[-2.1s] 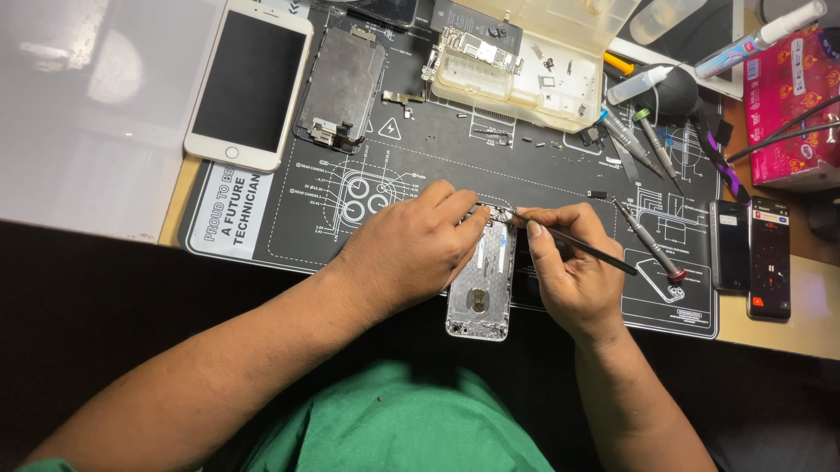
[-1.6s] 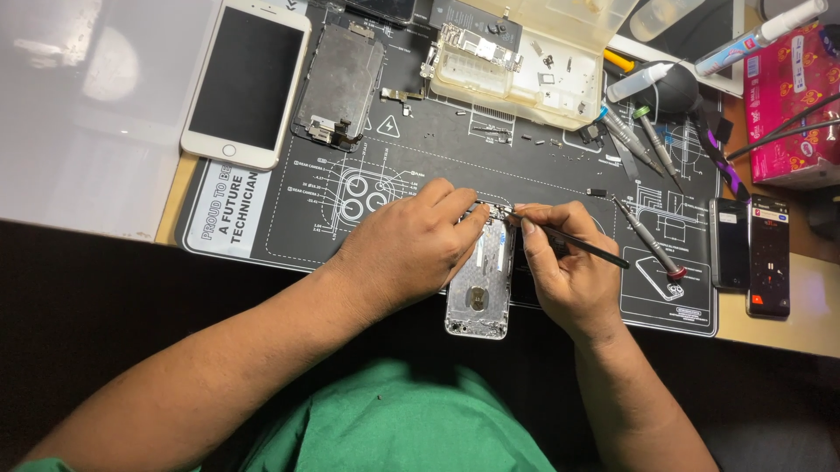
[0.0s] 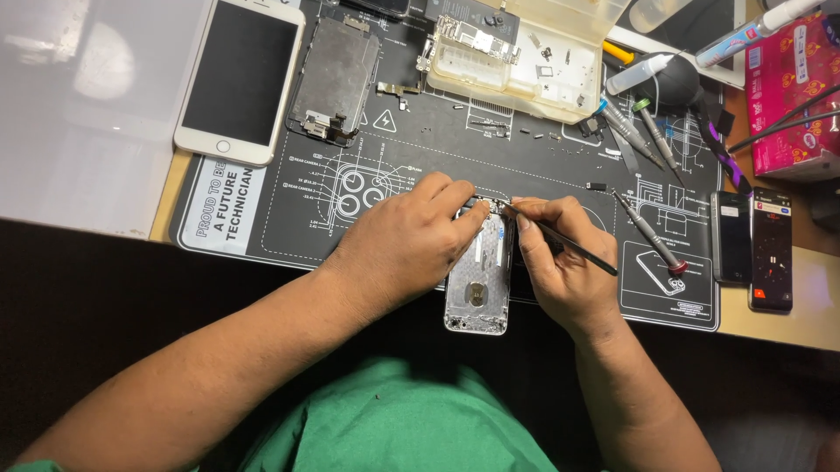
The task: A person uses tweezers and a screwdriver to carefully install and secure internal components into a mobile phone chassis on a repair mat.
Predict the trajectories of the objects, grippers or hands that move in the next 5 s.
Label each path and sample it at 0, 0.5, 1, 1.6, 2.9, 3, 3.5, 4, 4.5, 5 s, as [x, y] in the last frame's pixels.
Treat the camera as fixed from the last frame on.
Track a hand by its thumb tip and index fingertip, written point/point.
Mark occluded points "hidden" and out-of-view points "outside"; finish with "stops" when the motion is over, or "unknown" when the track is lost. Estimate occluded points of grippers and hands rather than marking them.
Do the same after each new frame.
black tweezers: [563, 240] [614, 214] [624, 212] [619, 203] [541, 275] [538, 274] [529, 271] stops
left hand: [470, 221]/[480, 205] [488, 230]/[484, 196] [477, 229]/[485, 209] [396, 170]/[399, 156] [472, 222]/[465, 219] [468, 220]/[465, 217] [465, 207]/[473, 208] [468, 197]/[469, 207] [468, 189]/[470, 213] [467, 187]/[466, 215]
right hand: [524, 215]/[522, 213] [594, 185]/[586, 196] [603, 188]/[583, 192] [603, 189]/[583, 193] [524, 230]/[494, 210] [524, 232]/[493, 212] [518, 233]/[493, 213] stops

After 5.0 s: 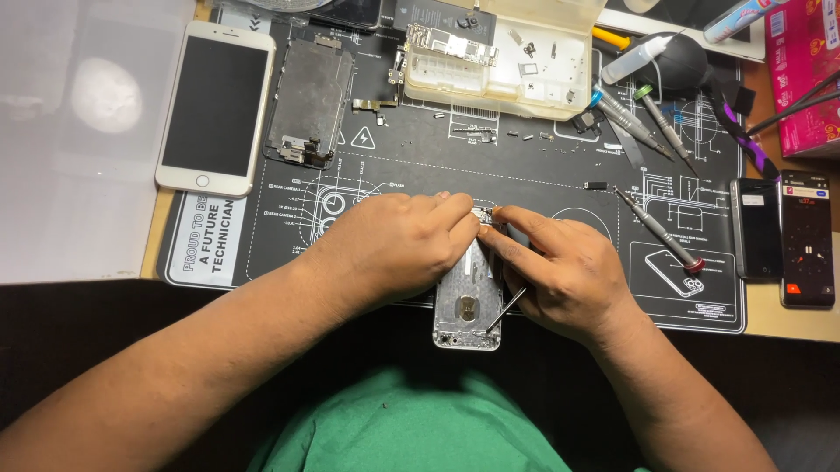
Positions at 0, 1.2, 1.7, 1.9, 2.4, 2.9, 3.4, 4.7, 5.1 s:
black tweezers: [521, 291] [512, 291] [526, 286] [520, 287] [526, 281] [540, 280] [529, 287] [583, 212] [563, 221]
left hand: [444, 204]/[448, 232] [472, 237]/[468, 223] [465, 241]/[464, 222] [470, 246]/[464, 225] [471, 250]/[463, 222] [467, 249]/[484, 216] [468, 254]/[487, 217] [466, 251]/[481, 222] [463, 250]/[478, 221]
right hand: [507, 251]/[482, 231] [511, 249]/[483, 229] [523, 250]/[501, 229] [523, 249]/[500, 226] [524, 244]/[500, 225] [541, 237]/[510, 219] [522, 250]/[503, 234] [525, 202]/[527, 192] [507, 212]/[513, 206]

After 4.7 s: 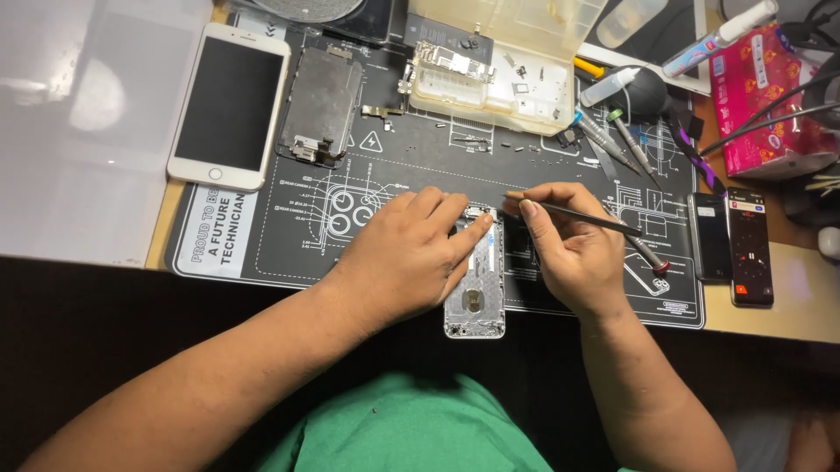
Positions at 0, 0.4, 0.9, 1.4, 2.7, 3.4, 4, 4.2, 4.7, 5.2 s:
silver phone chassis: [474, 271] [471, 271] [471, 272] [471, 272] [479, 270] [477, 272] [477, 274] [458, 266] [447, 246] [446, 244]
black tweezers: [575, 215] [556, 224] [549, 230] [551, 224] [545, 236] [545, 234] [530, 234] [546, 234] [524, 240] [514, 243]
left hand: [470, 249]/[481, 223] [467, 249]/[479, 222] [468, 249]/[481, 221] [468, 248]/[480, 214] [466, 237]/[457, 217] [468, 246]/[459, 212] [444, 277]/[454, 234] [435, 239]/[463, 218] [441, 212]/[455, 197] [453, 224]/[467, 202]
right hand: [523, 205]/[524, 197] [505, 215]/[510, 210] [501, 214]/[499, 214] [506, 213]/[507, 214] [505, 224]/[505, 216] [506, 221]/[507, 210] [512, 219]/[496, 212] [526, 219]/[514, 216] [511, 236]/[509, 242] [511, 235]/[504, 248]

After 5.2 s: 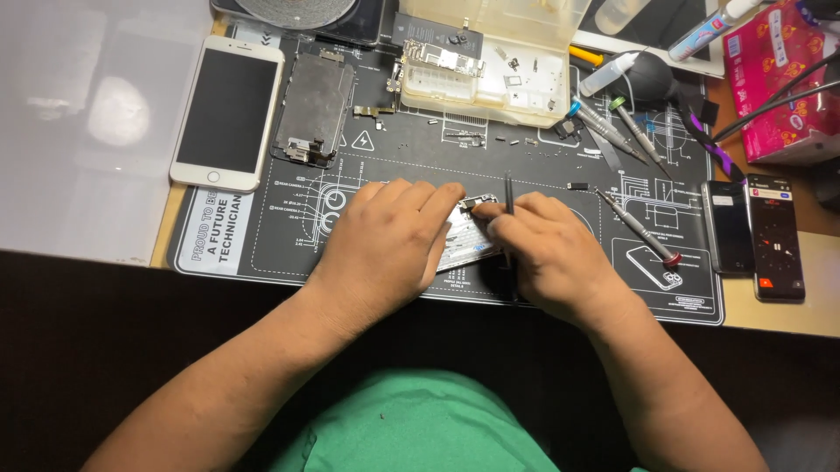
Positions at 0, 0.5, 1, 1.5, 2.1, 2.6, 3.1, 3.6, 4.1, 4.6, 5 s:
silver phone chassis: [437, 240] [440, 239] [441, 240] [442, 236] [441, 231] [442, 215] stops
black tweezers: [511, 237] [521, 241] [525, 240] [573, 234] [624, 266] [555, 247] stops
silver screwdriver with red cap: [638, 229] [638, 229] [638, 229] [638, 229] [638, 229] [638, 229] [634, 225] [641, 188] [600, 105] [589, 114] [582, 119]
left hand: [442, 218]/[456, 197] [445, 231]/[466, 222] [461, 230]/[467, 214] [493, 274]/[463, 220] [476, 266]/[460, 219] [467, 253]/[472, 210] [466, 254]/[475, 204] [478, 202]/[492, 165] [521, 34]/[525, 49] [503, 126]/[514, 111] [497, 120]/[502, 121]
right hand: [507, 230]/[500, 243] [510, 236]/[511, 252] [513, 236]/[511, 256] [549, 234]/[553, 242] [639, 256]/[603, 234] [574, 273]/[553, 249] [636, 230]/[641, 227] [638, 197]/[645, 190] [588, 110]/[590, 103] [578, 116]/[582, 110] [570, 120]/[574, 116]

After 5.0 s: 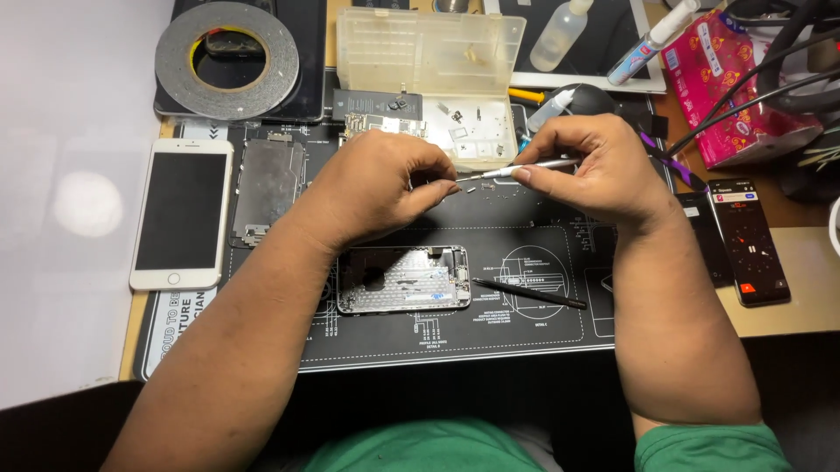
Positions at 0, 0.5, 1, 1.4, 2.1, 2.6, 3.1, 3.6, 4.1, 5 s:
silver screwdriver with red cap: [525, 169] [553, 163] [601, 133] [584, 154] [587, 157] [574, 158] [542, 154] [541, 154] [539, 155] [505, 230]
left hand: [444, 181]/[450, 181] [440, 193]/[436, 201] [459, 185]/[427, 202] [443, 190]/[443, 186] [453, 210]/[454, 200] [458, 198]/[458, 196] [466, 212]/[467, 193] [473, 206]/[465, 200] [472, 207]/[465, 200] [441, 276]/[437, 243]
right hand: [516, 170]/[518, 166] [545, 173]/[559, 158] [611, 117]/[607, 118] [573, 162]/[554, 151] [559, 181]/[553, 179] [543, 176]/[539, 172] [516, 169]/[508, 170] [513, 170]/[506, 171] [511, 171]/[506, 174] [484, 254]/[475, 253]

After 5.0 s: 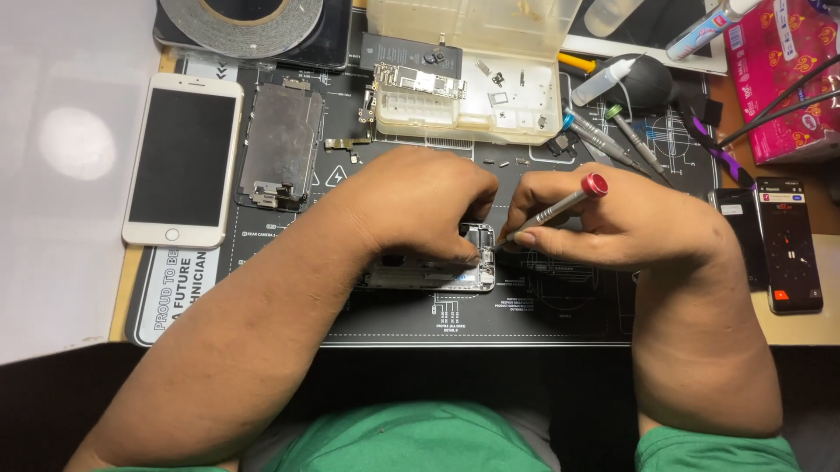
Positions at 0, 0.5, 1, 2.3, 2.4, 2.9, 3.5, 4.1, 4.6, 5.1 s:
silver screwdriver with red cap: [551, 212] [546, 224] [541, 226] [526, 256] [525, 256] [521, 258] [519, 252] [518, 252] [607, 256] [677, 234]
left hand: [469, 256]/[466, 219] [468, 250]/[468, 220] [469, 248]/[469, 218] [474, 256]/[474, 222] [474, 255]/[474, 221] [478, 256]/[475, 220] [478, 254]/[476, 220] [476, 256]/[472, 221] [471, 254]/[471, 219] [492, 260]/[473, 217]
right hand: [525, 237]/[511, 235] [522, 252]/[511, 251] [516, 255]/[510, 251] [503, 266]/[543, 213] [502, 266]/[545, 213] [514, 268]/[539, 221] [514, 258]/[531, 208] [516, 249]/[533, 205] [596, 263]/[729, 210] [636, 237]/[634, 234]

